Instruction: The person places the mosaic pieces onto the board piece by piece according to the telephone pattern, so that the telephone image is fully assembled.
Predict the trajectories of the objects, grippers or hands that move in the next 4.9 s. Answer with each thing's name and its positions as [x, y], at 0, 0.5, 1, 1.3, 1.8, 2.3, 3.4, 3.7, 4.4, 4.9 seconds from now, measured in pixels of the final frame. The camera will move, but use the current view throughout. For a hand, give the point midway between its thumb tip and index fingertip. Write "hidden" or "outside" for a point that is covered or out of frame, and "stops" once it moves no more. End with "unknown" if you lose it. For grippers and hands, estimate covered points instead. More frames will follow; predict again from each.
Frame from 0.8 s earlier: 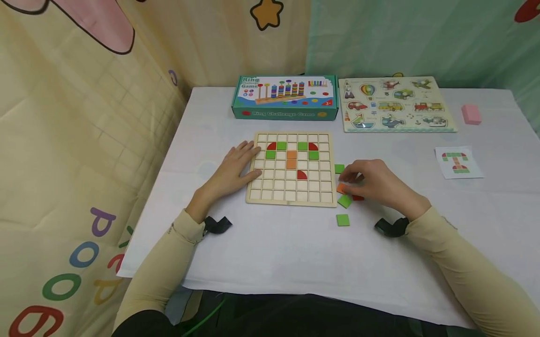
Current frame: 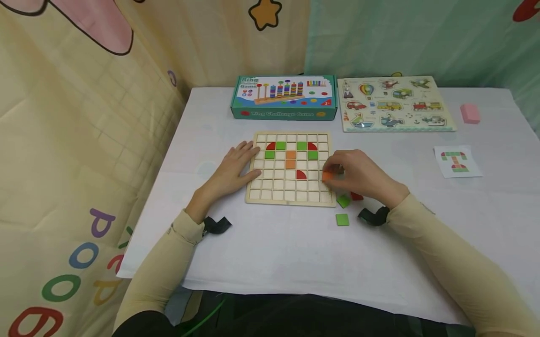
orange square tile: [327, 176] [293, 171] stops
green square tile: [339, 168] [339, 168] [339, 168] [339, 168] [339, 168] [339, 168] [339, 168] [339, 168] [322, 179] [311, 183]
right hand: [325, 178] [290, 173] [285, 175] [289, 170] [294, 169] [297, 179] [340, 169] [339, 170] [319, 181] [305, 186]

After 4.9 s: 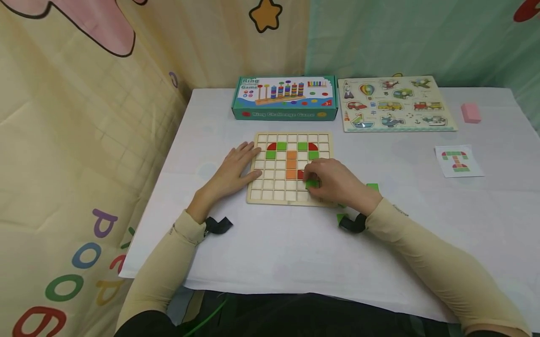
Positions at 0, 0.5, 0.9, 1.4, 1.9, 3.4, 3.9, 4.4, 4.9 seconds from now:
green square tile: [372, 187] [372, 187] [372, 187] [372, 187] [372, 187] [294, 183] stops
right hand: [306, 186] [298, 188] [308, 186] [353, 181] [369, 188] [286, 186] [308, 183] [341, 190] [345, 202]

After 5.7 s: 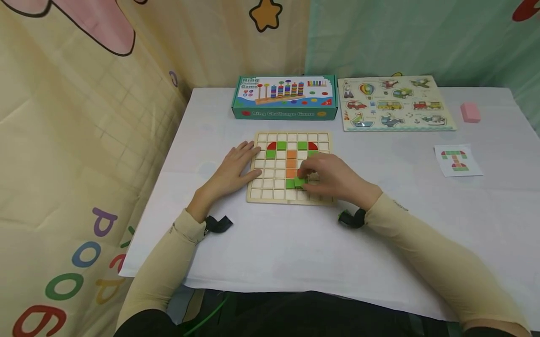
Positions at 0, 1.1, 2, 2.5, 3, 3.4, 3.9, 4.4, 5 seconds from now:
green square tile: [300, 183] [279, 183] stops
green square tile: [342, 216] [342, 216] [345, 216] [339, 209] [307, 161] [293, 145] stops
right hand: [302, 184] [294, 186] [344, 216] [335, 211] [301, 162] [288, 145] [290, 146] [288, 145] [306, 162]

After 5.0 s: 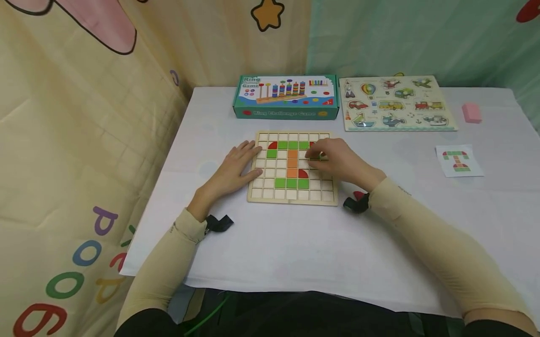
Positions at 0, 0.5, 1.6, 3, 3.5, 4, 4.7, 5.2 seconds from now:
red quarter-circle tile: [359, 195] [359, 195] [333, 185] [281, 173] stops
right hand: [308, 161] [348, 186] [332, 186] [298, 174] [295, 182] [294, 182] [282, 178] [306, 152]

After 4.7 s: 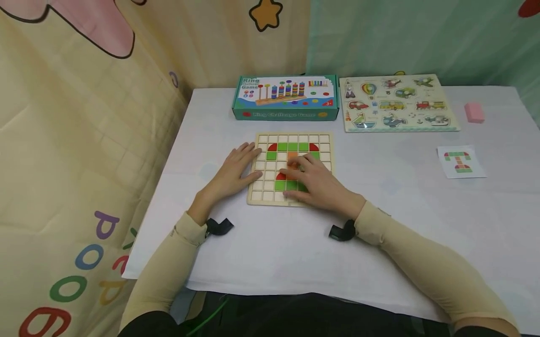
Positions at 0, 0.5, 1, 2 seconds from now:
right hand: [281, 181] [306, 154] [302, 156] unknown

